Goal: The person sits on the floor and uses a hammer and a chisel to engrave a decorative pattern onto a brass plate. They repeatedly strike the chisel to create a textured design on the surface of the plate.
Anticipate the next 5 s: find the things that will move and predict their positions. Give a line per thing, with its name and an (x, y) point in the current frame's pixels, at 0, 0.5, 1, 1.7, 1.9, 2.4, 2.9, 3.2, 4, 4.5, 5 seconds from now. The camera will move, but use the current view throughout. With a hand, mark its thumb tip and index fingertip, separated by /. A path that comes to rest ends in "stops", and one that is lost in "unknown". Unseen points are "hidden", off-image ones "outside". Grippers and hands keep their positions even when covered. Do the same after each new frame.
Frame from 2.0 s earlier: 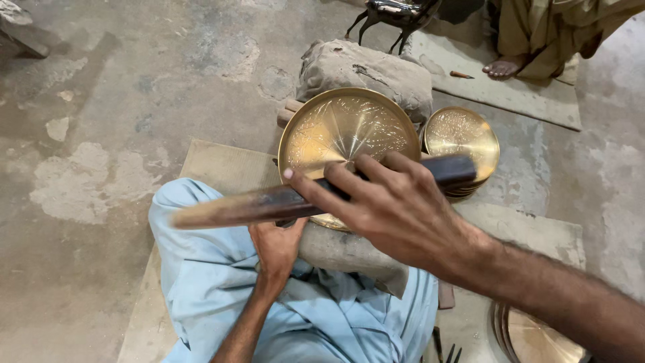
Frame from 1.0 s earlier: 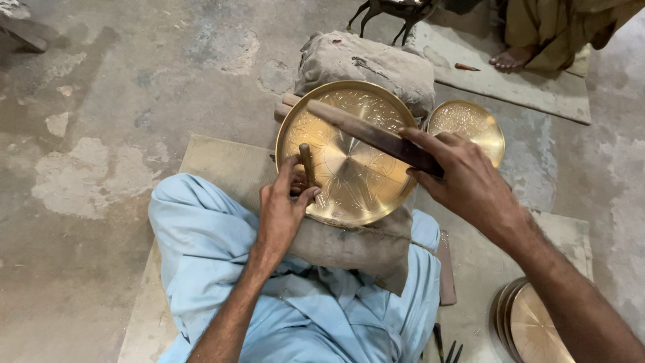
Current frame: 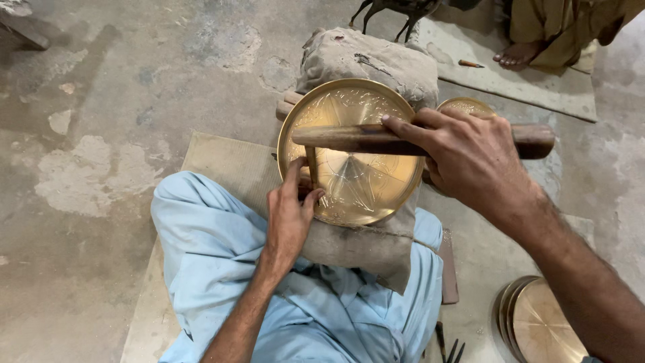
long dark wooden mallet stick: (423, 140) (421, 138) (430, 197) (440, 269) (446, 268) (446, 247) (440, 225) (426, 195) (435, 176) (424, 224) (462, 251)
small engraving chisel: (313, 173) (311, 175) (360, 196) (365, 208) (365, 211) (361, 198) (348, 183) (331, 173) (344, 177) (355, 191) hidden
left hand: (318, 189)/(306, 157) (326, 190)/(302, 158) (346, 196)/(369, 182) (342, 208)/(365, 200) (343, 207)/(366, 201) (339, 198)/(363, 185) (333, 201)/(347, 167) (333, 195)/(334, 161) (336, 199)/(347, 165) (338, 209)/(357, 181) (343, 258)/(352, 252)
right hand: (422, 149)/(390, 124) (423, 142)/(391, 122) (418, 236)/(447, 200) (418, 285)/(449, 252) (420, 285)/(452, 254) (422, 271)/(454, 235) (430, 248)/(442, 200) (424, 227)/(436, 179) (442, 210)/(437, 152) (440, 261)/(441, 213) (439, 274)/(459, 245)

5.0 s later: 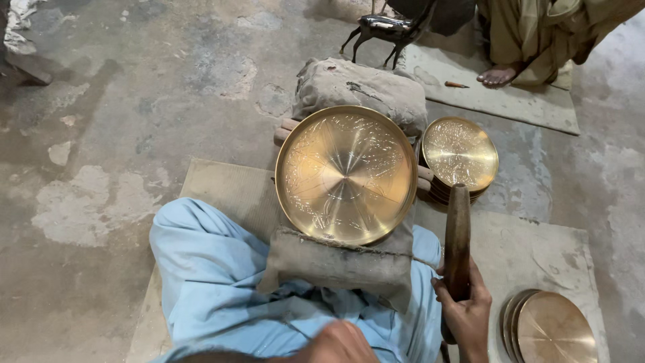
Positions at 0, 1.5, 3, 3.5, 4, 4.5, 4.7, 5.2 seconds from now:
long dark wooden mallet stick: (457, 257) (433, 176) (431, 210) (437, 210) (443, 185) (419, 157) (415, 156) (427, 166)
small engraving chisel: hidden (203, 219) (359, 202) (360, 202) (353, 195) (328, 189) (328, 189) (341, 190)
left hand: (339, 267)/(348, 262) (209, 223)/(210, 213) (343, 218)/(364, 191) (343, 217)/(364, 192) (344, 215)/(357, 185) (336, 208)/(327, 180) (337, 207)/(327, 177) (338, 210)/(340, 174)
right hand: (437, 282)/(454, 251) (403, 193)/(423, 168) (433, 245)/(448, 205) (446, 246)/(455, 198) (443, 221)/(456, 173) (431, 191)/(422, 139) (429, 183)/(414, 131) (440, 205)/(441, 150)

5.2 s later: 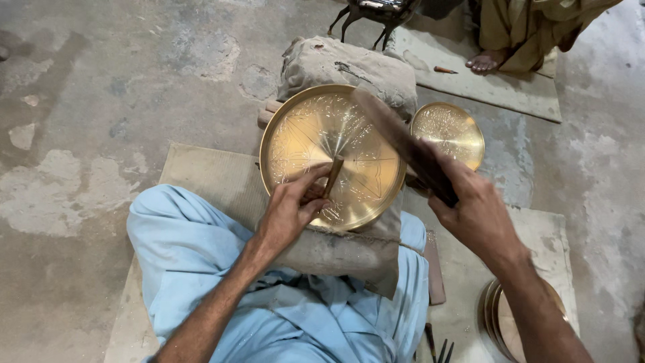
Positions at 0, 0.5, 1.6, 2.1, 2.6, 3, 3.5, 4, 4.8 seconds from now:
long dark wooden mallet stick: (418, 158) (420, 181) (430, 195) (424, 236) (431, 235) (421, 241) (437, 253) (441, 247) (416, 238)
small engraving chisel: (331, 182) (325, 181) (346, 189) (359, 209) (354, 204) stops
left hand: (327, 202)/(330, 165) (331, 202)/(325, 169) (335, 206)/(349, 172) (337, 208)/(364, 199) (335, 209)/(356, 190) (332, 214)/(356, 188) (334, 206)/(357, 186) (335, 209)/(358, 193) (332, 203)/(354, 192)
right hand: (430, 197)/(432, 142) (436, 212)/(424, 161) (443, 217)/(430, 173) (428, 252)/(441, 219) (426, 254)/(445, 219) (430, 267)/(431, 228) (405, 278)/(415, 255) (423, 260)/(454, 227) (421, 261)/(429, 224)

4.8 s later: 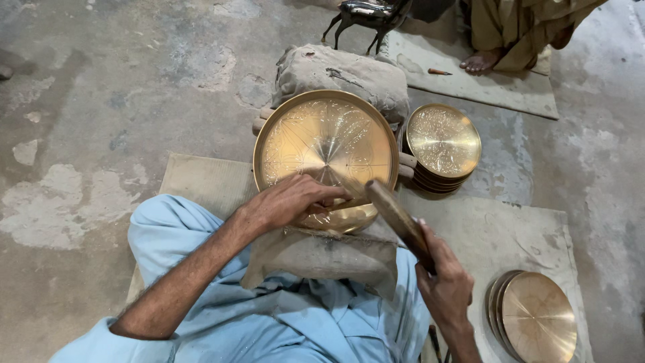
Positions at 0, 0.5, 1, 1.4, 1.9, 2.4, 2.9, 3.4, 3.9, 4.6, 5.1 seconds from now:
long dark wooden mallet stick: (413, 238) (418, 229) (417, 226) (420, 215) (411, 177) (401, 153) (396, 149) (414, 162) (389, 140) (417, 166) (443, 245)
small engraving chisel: (347, 205) (344, 199) (341, 198) (340, 197) (317, 183) (304, 183) (296, 183) (298, 183) (299, 183) (326, 185) (346, 208)
left hand: (327, 205)/(349, 193) (323, 204)/(344, 184) (321, 211)/(343, 186) (319, 212)/(341, 188) (316, 201)/(320, 168) (309, 203)/(299, 171) (307, 203)/(290, 175) (312, 200)/(289, 171) (314, 200)/(295, 172) (320, 206)/(328, 166) (328, 208)/(349, 195)
right hand: (419, 261)/(426, 224) (426, 255)/(429, 213) (432, 254)/(428, 212) (433, 243)/(434, 199) (418, 200)/(414, 159) (409, 166)/(374, 135) (403, 156)/(370, 134) (409, 181)/(382, 148) (396, 160)/(373, 119) (414, 198)/(424, 152) (417, 264)/(437, 239)

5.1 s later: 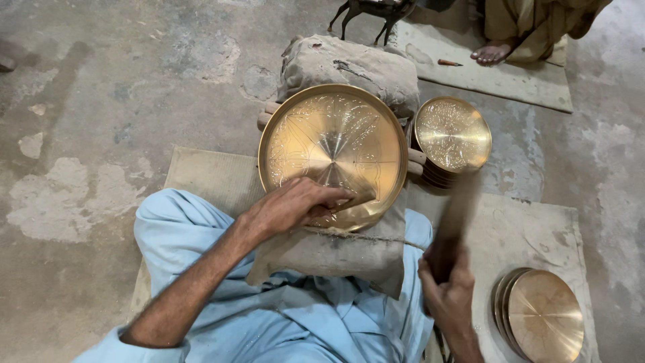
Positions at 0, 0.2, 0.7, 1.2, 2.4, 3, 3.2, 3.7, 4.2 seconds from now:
long dark wooden mallet stick: (448, 242) (445, 265) (416, 234) (412, 196) (414, 289) (400, 264) (397, 252) (408, 248) (412, 233)
small engraving chisel: (350, 204) (352, 211) (322, 178) (329, 181) (348, 220) (344, 206) (341, 198) (343, 202) (338, 191)
left hand: (331, 204)/(353, 191) (331, 207)/(350, 200) (319, 200)/(326, 166) (323, 202)/(333, 166) (328, 220)/(353, 210) (323, 206)/(346, 192) (315, 203)/(340, 189) (319, 207)/(344, 189) (317, 201)/(339, 181)
right hand: (422, 260)/(443, 235) (417, 275)/(436, 257) (410, 270)/(427, 228) (429, 228)/(424, 177) (382, 301)/(419, 279) (390, 294)/(411, 257) (392, 286)/(411, 245) (402, 282)/(422, 239) (418, 262)/(426, 219)

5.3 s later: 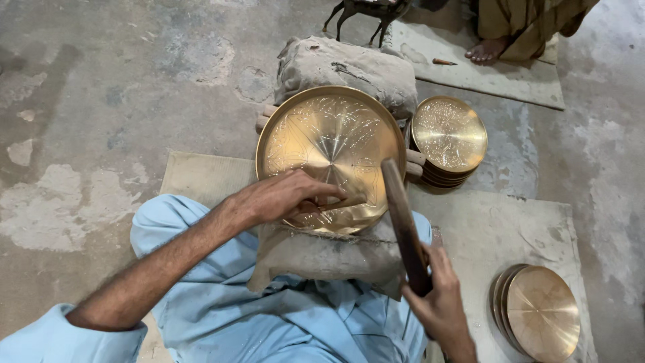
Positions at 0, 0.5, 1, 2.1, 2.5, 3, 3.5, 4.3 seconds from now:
long dark wooden mallet stick: (410, 242) (408, 282) (412, 290) (383, 285) (367, 290) (433, 276) (432, 197) (396, 141)
small engraving chisel: (341, 204) (342, 209) (343, 213) (338, 214) (335, 215) (305, 181) stops
left hand: (317, 204)/(343, 193) (318, 209)/(346, 198) (318, 211)/(347, 199) (314, 208)/(342, 202) (314, 212)/(335, 207) (314, 203)/(300, 163) (315, 201)/(305, 168) (314, 201)/(304, 169)
right hand: (403, 279)/(418, 241) (377, 300)/(405, 275) (372, 306)/(403, 285) (355, 317)/(375, 291) (347, 325)/(365, 301) (401, 295)/(413, 276) (432, 232)/(444, 187) (416, 180)/(406, 120)

